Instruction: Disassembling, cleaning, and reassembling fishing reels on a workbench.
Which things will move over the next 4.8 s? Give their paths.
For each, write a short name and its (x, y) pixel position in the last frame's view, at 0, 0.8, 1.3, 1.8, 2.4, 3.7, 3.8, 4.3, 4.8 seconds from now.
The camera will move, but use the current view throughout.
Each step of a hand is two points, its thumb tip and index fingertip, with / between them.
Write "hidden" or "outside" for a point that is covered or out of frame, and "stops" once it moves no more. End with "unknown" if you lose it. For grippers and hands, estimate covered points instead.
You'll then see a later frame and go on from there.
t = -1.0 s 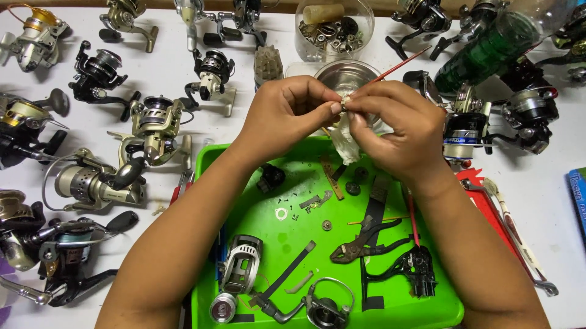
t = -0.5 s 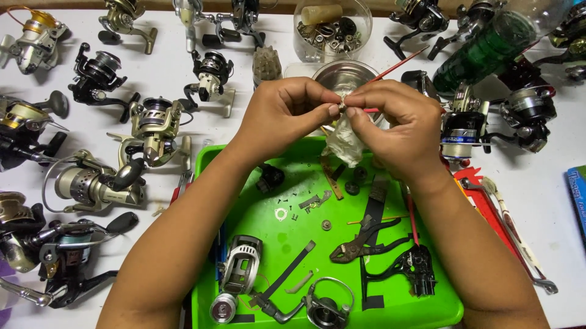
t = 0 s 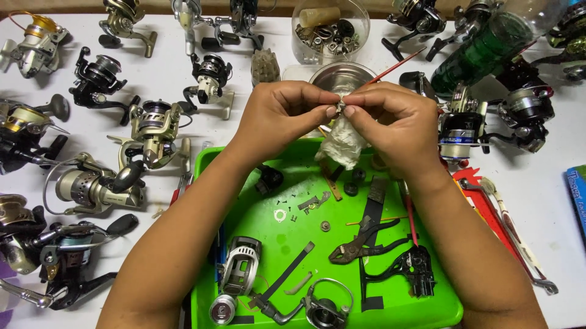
crumpled white tissue: (343, 143) (346, 140) (335, 136) (349, 124) (343, 134) (345, 135) (348, 133) (435, 166) (423, 209)
small metal reel part: (340, 107) (336, 103) (334, 102) (333, 101) (337, 102) (334, 105) (335, 103) (306, 164) hidden
left hand: (333, 113)/(337, 99) (328, 105)/(335, 86) (327, 104)/(332, 99) (324, 104)/(329, 90) (328, 105)/(331, 96) (330, 103)/(334, 95) (329, 100)/(333, 93) (304, 161)/(307, 156) (264, 217)/(262, 207)
right hand: (347, 106)/(348, 100) (341, 104)/(345, 91) (341, 108)/(344, 95) (351, 100)/(350, 91) (347, 100)/(346, 90) (336, 112)/(344, 96) (345, 108)/(353, 92) (457, 115)/(461, 103) (438, 196)/(443, 165)

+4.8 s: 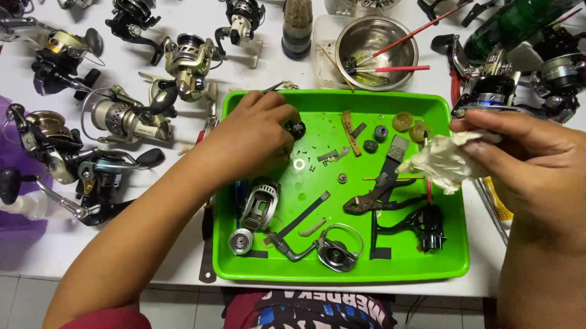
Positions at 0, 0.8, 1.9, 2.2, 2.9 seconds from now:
crumpled white tissue: (446, 159) (414, 119) (361, 55) (343, 43) (246, 138)
left hand: (286, 161)/(284, 152) (347, 133)/(361, 78) (355, 50)/(356, 42) (341, 41)/(350, 18) (120, 51)/(184, 30)
right hand: (463, 146)/(474, 114) (427, 91)/(446, 77) (367, 74)/(363, 43) (350, 40)/(349, 42) (255, 132)/(242, 127)

